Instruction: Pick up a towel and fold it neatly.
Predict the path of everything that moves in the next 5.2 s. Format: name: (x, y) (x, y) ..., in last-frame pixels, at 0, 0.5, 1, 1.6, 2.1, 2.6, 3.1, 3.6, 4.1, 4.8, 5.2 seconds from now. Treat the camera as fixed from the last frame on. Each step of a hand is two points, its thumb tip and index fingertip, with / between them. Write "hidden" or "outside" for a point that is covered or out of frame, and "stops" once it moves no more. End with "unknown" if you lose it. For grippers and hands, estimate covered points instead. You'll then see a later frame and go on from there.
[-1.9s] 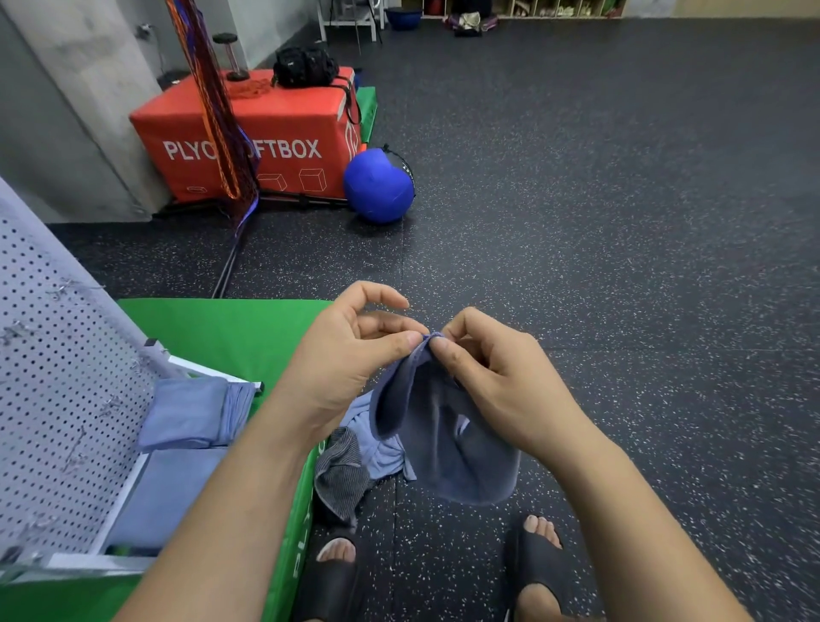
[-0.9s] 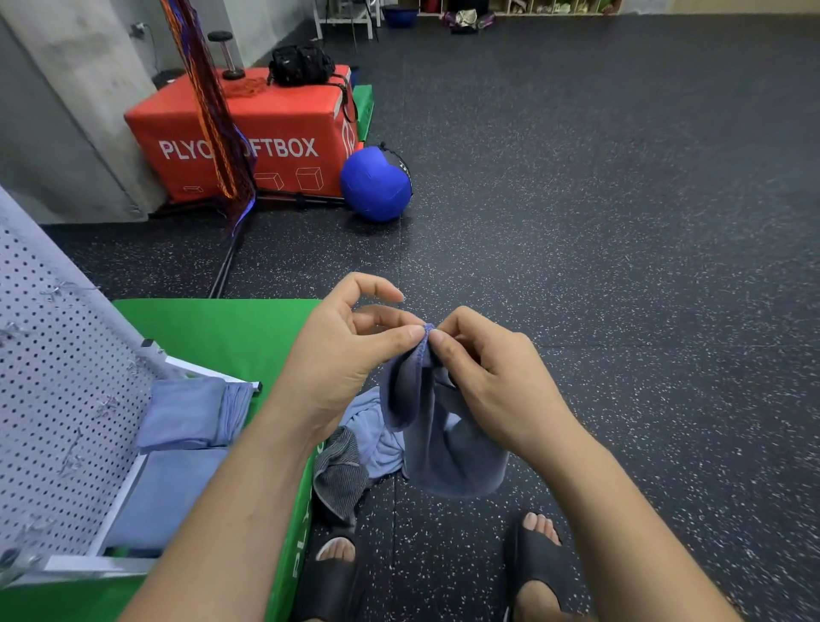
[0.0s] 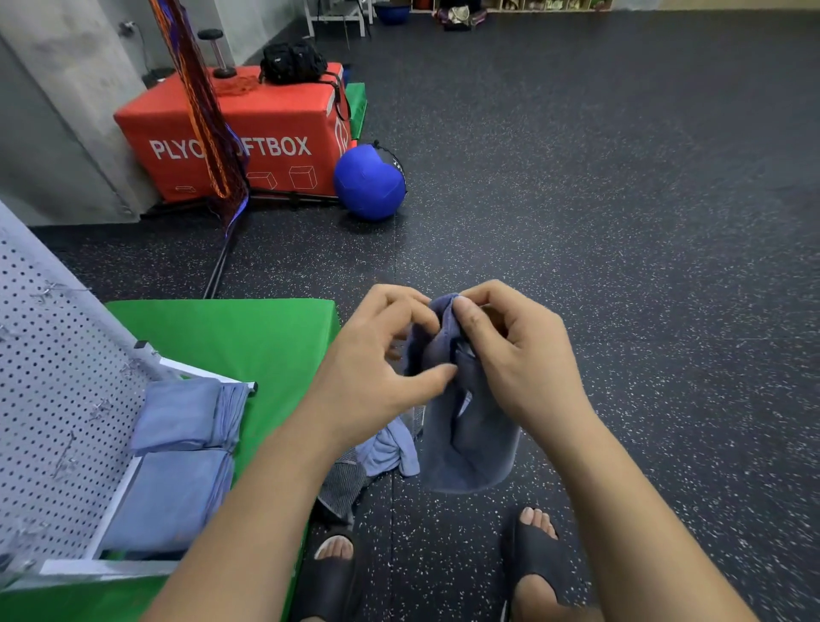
blue towel: (461, 404) (481, 379) (453, 400) (433, 452) (426, 439) (431, 409) (437, 398) (440, 388) (472, 386) (455, 371) (411, 426)
left hand: (448, 373)/(437, 338) (406, 347)/(385, 349) (432, 375)/(427, 339) (415, 341)/(401, 355) (385, 327)/(375, 342) (415, 337)/(411, 337) (442, 344)/(442, 338) (446, 332)/(446, 325) (439, 367)/(435, 317) (402, 340)/(400, 338) (424, 375)/(423, 371)
right hand: (462, 305)/(455, 319) (506, 293)/(501, 309) (466, 312)/(469, 325) (441, 342)/(469, 354) (480, 434)/(448, 367) (464, 363)/(464, 334) (474, 344)/(457, 328) (453, 338)/(457, 336) (464, 330)/(471, 330) (513, 321)/(512, 318) (456, 399)/(440, 362)

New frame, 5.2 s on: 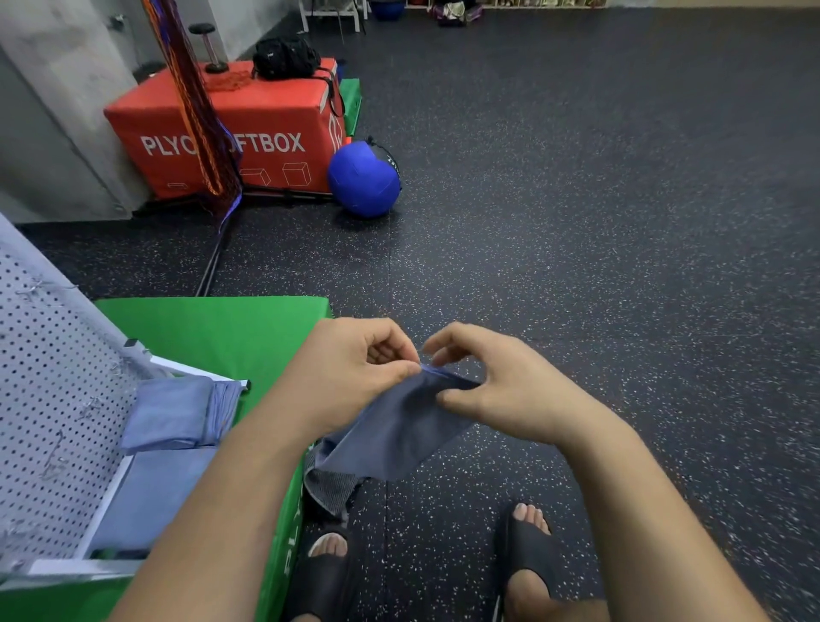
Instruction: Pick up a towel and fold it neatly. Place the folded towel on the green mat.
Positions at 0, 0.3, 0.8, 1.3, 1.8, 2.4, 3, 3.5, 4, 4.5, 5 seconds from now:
blue towel: (400, 423) (410, 431) (452, 361) (460, 327) (446, 365) (428, 349) (423, 328) (368, 336) (218, 432) (160, 484) (151, 497)
left hand: (413, 372)/(412, 368) (416, 365)/(410, 348) (414, 403)/(407, 388) (356, 339)/(348, 334) (388, 324)/(378, 324) (390, 302)/(415, 310) (398, 332)/(402, 329) (345, 332)/(332, 319) (186, 435)/(180, 423) (123, 489)/(116, 474) (165, 480)/(162, 458)
right hand: (445, 396)/(429, 359) (416, 374)/(424, 370) (487, 299)/(486, 296) (571, 273)/(575, 278) (515, 297)/(526, 308) (410, 349)/(439, 316) (459, 313)/(460, 285) (390, 379)/(415, 287) (231, 466)/(242, 391) (179, 515)/(170, 479) (230, 496)/(230, 465)

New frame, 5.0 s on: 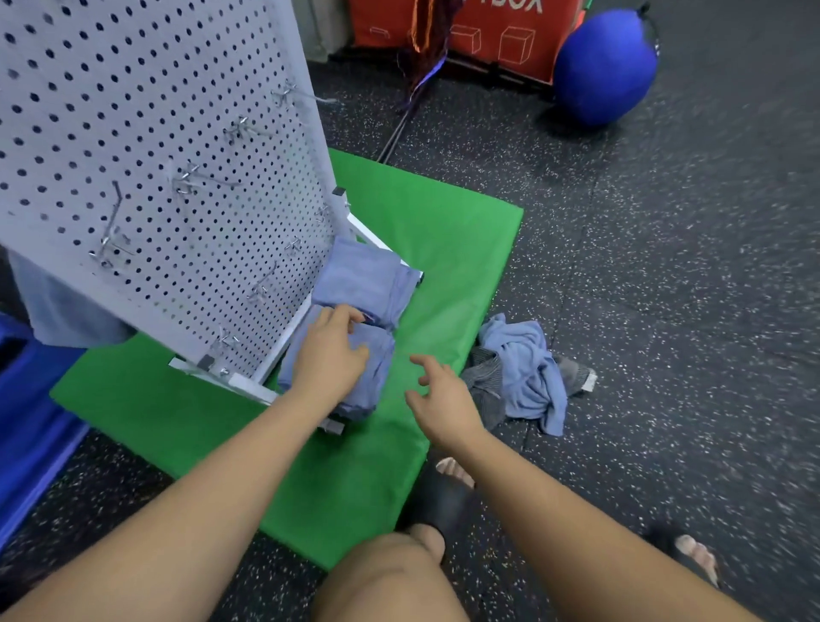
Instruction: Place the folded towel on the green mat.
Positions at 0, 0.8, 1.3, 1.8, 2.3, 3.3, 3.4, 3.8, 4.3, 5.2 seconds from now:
blue towel: (525, 368) (525, 368) (529, 364) (610, 355) (802, 379) (798, 388) (789, 381) (772, 382) outside outside
left hand: (357, 351)/(360, 328) (516, 419)/(521, 406) (561, 431)/(546, 398) (640, 313)/(653, 312) outside outside outside (756, 162)/(744, 164) outside outside
right hand: (411, 394)/(413, 362) (557, 424)/(572, 422) (547, 403)/(567, 396) (686, 313)/(674, 307) outside outside outside outside outside outside

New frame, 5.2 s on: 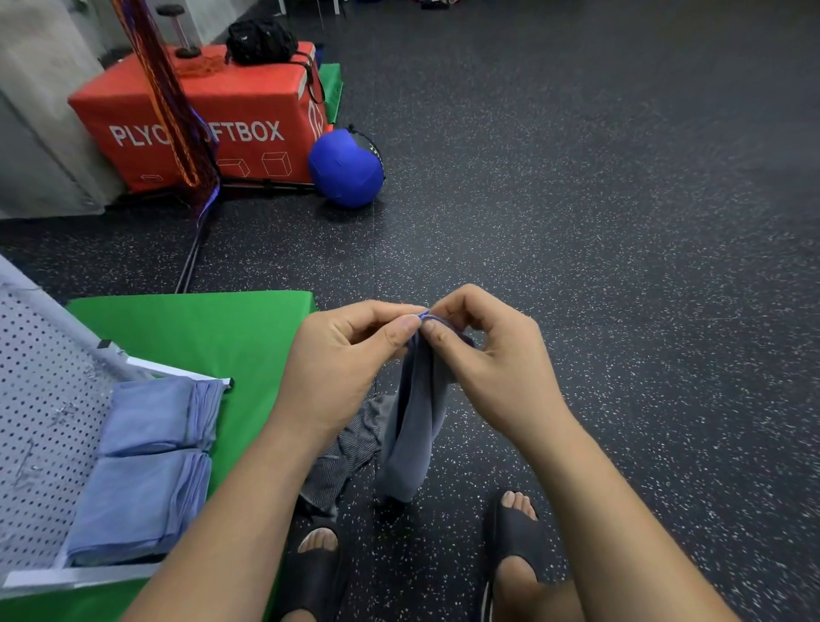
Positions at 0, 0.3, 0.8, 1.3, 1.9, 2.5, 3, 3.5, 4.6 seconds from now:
blue towel: (418, 404) (426, 414) (404, 383) (408, 381) (421, 428) (449, 389) (450, 387) (448, 399) (475, 389)
left hand: (410, 325)/(419, 312) (415, 331)/(419, 315) (359, 305)/(366, 295) (349, 309)/(362, 302) (405, 350)/(392, 318) (417, 392)/(409, 369) (444, 373)/(438, 334) (432, 366)/(429, 362) (452, 400)/(452, 400)
right hand: (429, 324)/(433, 329) (428, 325)/(440, 335) (447, 336)/(478, 348) (460, 326)/(475, 319) (431, 337)/(431, 340) (485, 297)/(482, 309) (467, 292)/(470, 312) (453, 307)/(466, 317) (500, 268)/(510, 281)

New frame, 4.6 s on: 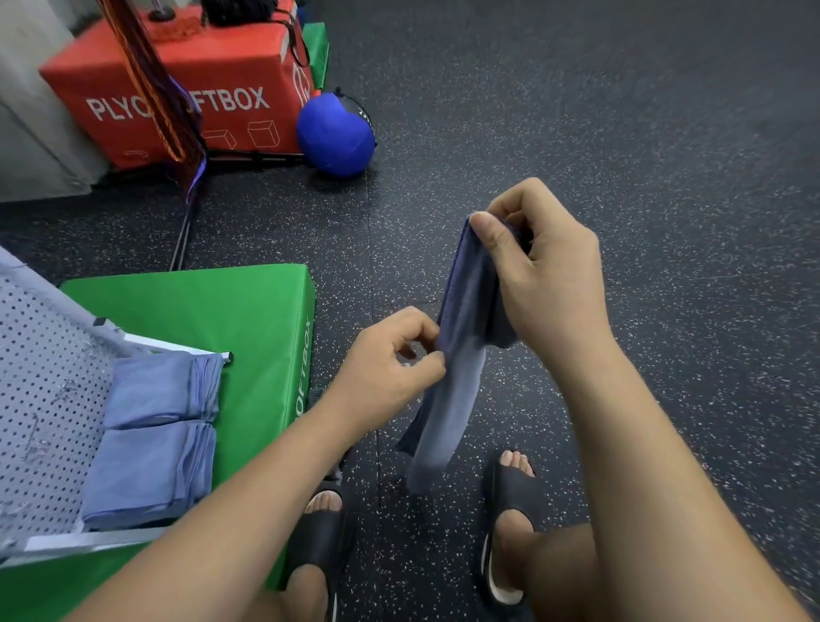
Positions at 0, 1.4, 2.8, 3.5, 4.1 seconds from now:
blue towel: (461, 344) (425, 375) (456, 306) (441, 388) (434, 397)
left hand: (440, 356)/(440, 356) (408, 328)/(398, 311) (387, 361)/(388, 355) (391, 337)/(397, 329) (392, 362)/(396, 354)
right hand: (483, 217)/(494, 231) (416, 335)/(426, 332) (499, 233)/(498, 239) (417, 333)/(424, 295) (412, 342)/(420, 339)

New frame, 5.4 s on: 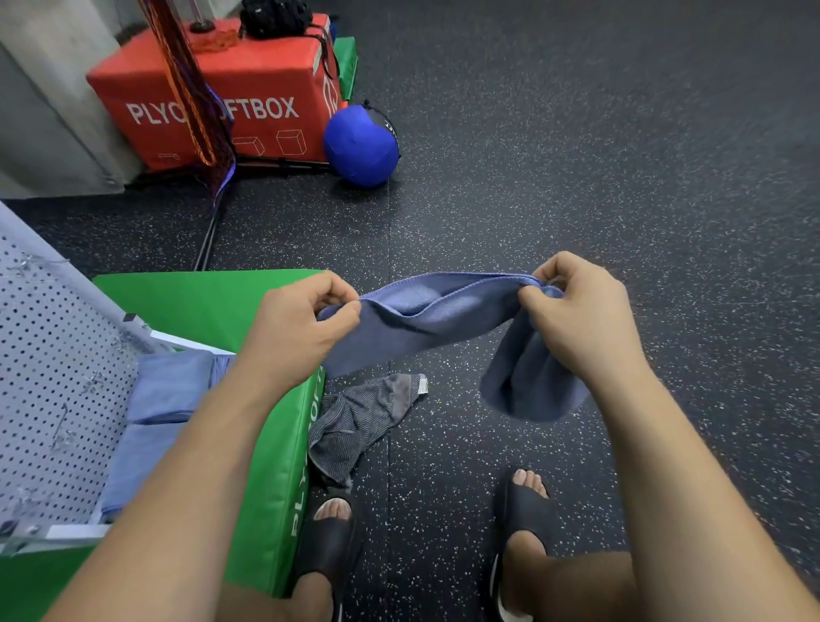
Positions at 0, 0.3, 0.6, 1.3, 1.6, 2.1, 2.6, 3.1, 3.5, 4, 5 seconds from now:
blue towel: (474, 321) (461, 361) (425, 413) (449, 386) (448, 391) (451, 385) (405, 391) (411, 385) (404, 384) (435, 366) (470, 368)
left hand: (356, 310)/(353, 313) (380, 315)/(377, 317) (408, 349)/(407, 349) (407, 338)/(394, 330) (408, 343)/(393, 328) (401, 329)/(387, 328) (392, 331)/(384, 314) (410, 334)/(399, 306) (415, 325)/(403, 310) (432, 327)/(411, 286) (447, 322)/(414, 339)
right hand: (536, 292)/(536, 292) (486, 314)/(499, 290) (420, 375)/(417, 337) (442, 338)/(455, 340) (445, 334)/(457, 341) (444, 329)/(456, 339) (441, 339)/(434, 319) (432, 332)/(426, 319) (430, 337)/(422, 317) (440, 300)/(452, 309) (469, 289)/(483, 295)

